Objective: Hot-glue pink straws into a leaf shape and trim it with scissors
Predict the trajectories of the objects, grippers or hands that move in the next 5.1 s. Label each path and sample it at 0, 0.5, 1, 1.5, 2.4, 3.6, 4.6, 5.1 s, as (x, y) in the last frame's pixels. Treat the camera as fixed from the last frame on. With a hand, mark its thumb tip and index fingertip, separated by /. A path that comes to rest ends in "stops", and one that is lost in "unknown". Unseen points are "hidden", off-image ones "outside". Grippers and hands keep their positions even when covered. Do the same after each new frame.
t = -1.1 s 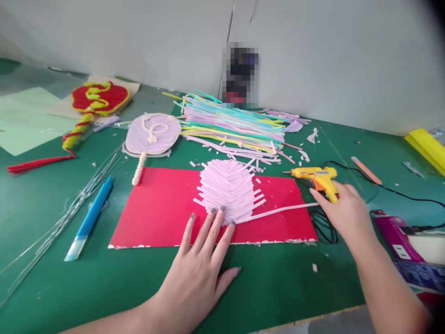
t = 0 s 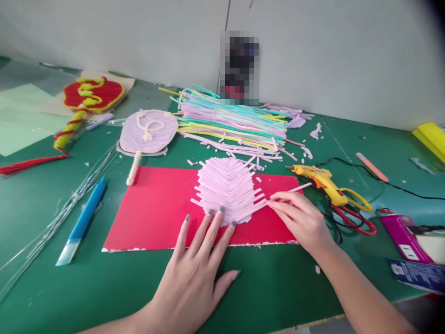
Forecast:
left hand: (239, 268)/(235, 226) (240, 270)/(234, 227) (239, 269)/(234, 226) (239, 269)/(234, 227) (239, 268)/(233, 227) (209, 216)/(213, 210) (200, 206)/(202, 213) (200, 206)/(202, 213)
right hand: (278, 207)/(266, 203) (254, 245)/(245, 219) (252, 245)/(243, 219) (252, 246)/(245, 218) (251, 246)/(248, 216) (241, 255)/(234, 225) stops

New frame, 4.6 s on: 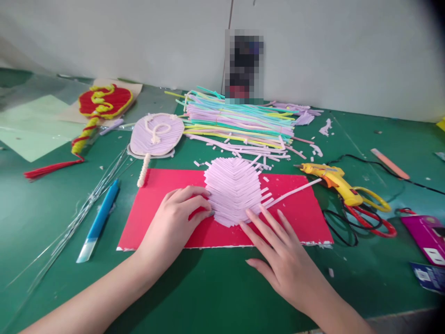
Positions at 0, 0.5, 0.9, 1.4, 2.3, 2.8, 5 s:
pink straw leaf shape: (234, 190) (234, 190) (234, 190) (234, 190) (233, 192) (233, 192) (225, 208)
long pink straw: (282, 198) (282, 198) (282, 198) (282, 198) (282, 198) (283, 196) (163, 182)
left hand: (208, 206)/(209, 213) (208, 206)/(210, 213) (210, 206)/(214, 210) (209, 207)/(211, 211) (198, 194)/(205, 194) (200, 197)/(206, 199) outside
right hand: (249, 256)/(240, 224) (249, 256)/(240, 224) (249, 257)/(240, 225) (249, 255)/(240, 223) (278, 239)/(281, 212) (292, 220)/(277, 209) (229, 173)/(226, 160)

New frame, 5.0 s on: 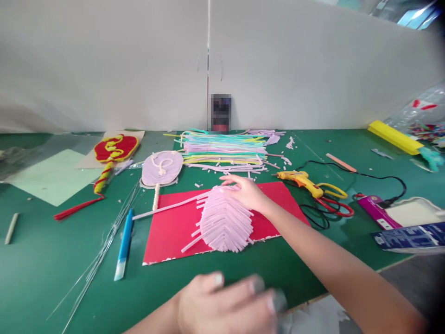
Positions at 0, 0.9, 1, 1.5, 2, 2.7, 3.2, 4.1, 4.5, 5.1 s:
yellow hot glue gun: (301, 180) (307, 173) (315, 167) (276, 159) (258, 177) (255, 177) stops
left hand: (246, 314)/(271, 305) (228, 226)/(238, 219) (228, 213)/(236, 210) (241, 201)/(243, 203) (239, 199)/(242, 194) (239, 196)/(243, 192) (238, 197)/(242, 194) (235, 211)/(237, 211) (232, 212)/(237, 213) (231, 215)/(237, 214)
right hand: (225, 188)/(221, 179) (306, 178)/(316, 179) (308, 175)/(320, 174) (268, 173)/(282, 163) (259, 185)/(263, 180) (259, 186)/(261, 180) stops

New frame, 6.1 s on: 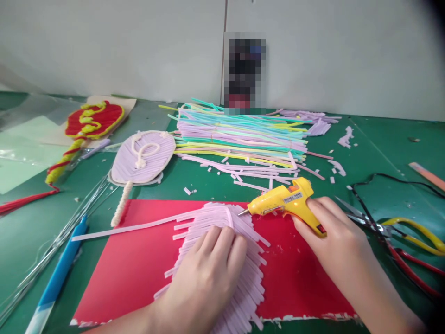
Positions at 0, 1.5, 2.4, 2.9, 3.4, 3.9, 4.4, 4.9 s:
yellow hot glue gun: (290, 200) (300, 205) (298, 203) (295, 203) (297, 205) (301, 206) (309, 203) (327, 193)
left hand: (230, 254)/(240, 255) (228, 251)/(237, 254) (228, 252)/(239, 253) (227, 253)/(239, 253) (229, 253)/(238, 254) (229, 253)/(238, 252) (228, 251)/(237, 251) (237, 251)/(245, 239)
right hand: (299, 216)/(298, 204) (312, 221)/(309, 211) (305, 219)/(306, 212) (304, 219)/(303, 211) (309, 220)/(307, 212) (315, 221)/(310, 213) (316, 217)/(317, 209) (316, 205)/(327, 191)

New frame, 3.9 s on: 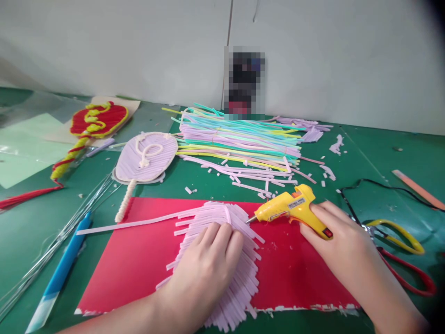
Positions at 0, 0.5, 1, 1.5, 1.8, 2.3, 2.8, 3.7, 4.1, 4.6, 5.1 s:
yellow hot glue gun: (293, 206) (301, 203) (316, 194) stops
left hand: (227, 249)/(235, 248) (226, 247)/(234, 247) (234, 247)/(242, 236) (232, 248)/(238, 237) (227, 250)/(231, 223) (231, 249)/(232, 223) (232, 248)/(232, 223) (236, 248)/(237, 219) (237, 248)/(238, 219) stops
right hand: (306, 220)/(302, 213) (307, 217)/(308, 210) (307, 205)/(317, 193) (253, 235)/(243, 228) (258, 229)/(246, 226) (260, 226)/(249, 225) (259, 230)/(249, 227) (259, 234)/(251, 231) (259, 234)/(250, 233) (256, 236)/(244, 228) (257, 235)/(244, 229)

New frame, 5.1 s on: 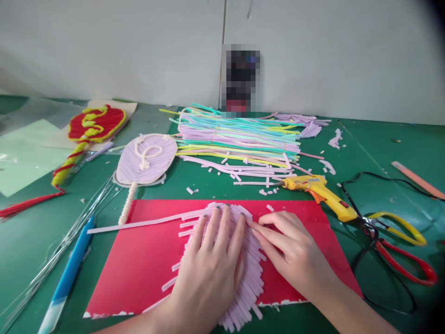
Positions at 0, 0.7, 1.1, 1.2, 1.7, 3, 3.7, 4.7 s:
pink straw leaf shape: (222, 262) (222, 262) (222, 262) (222, 262) (222, 262) (223, 263) (225, 267) (255, 246)
long pink straw: (148, 222) (148, 222) (148, 222) (148, 222) (148, 222) (148, 222) (151, 216) (187, 200)
left hand: (243, 248)/(243, 219) (244, 248)/(242, 218) (242, 248)/(241, 219) (242, 248)/(241, 218) (243, 248)/(243, 221) (258, 278)/(268, 256) (242, 251)/(243, 253) (106, 272)/(125, 210)
right hand: (261, 232)/(247, 226) (263, 232)/(250, 233) (263, 233)/(252, 237) (263, 233)/(253, 237) (263, 233)/(257, 236) (276, 213)/(277, 223) (267, 216)/(260, 215) (293, 209)/(267, 201)

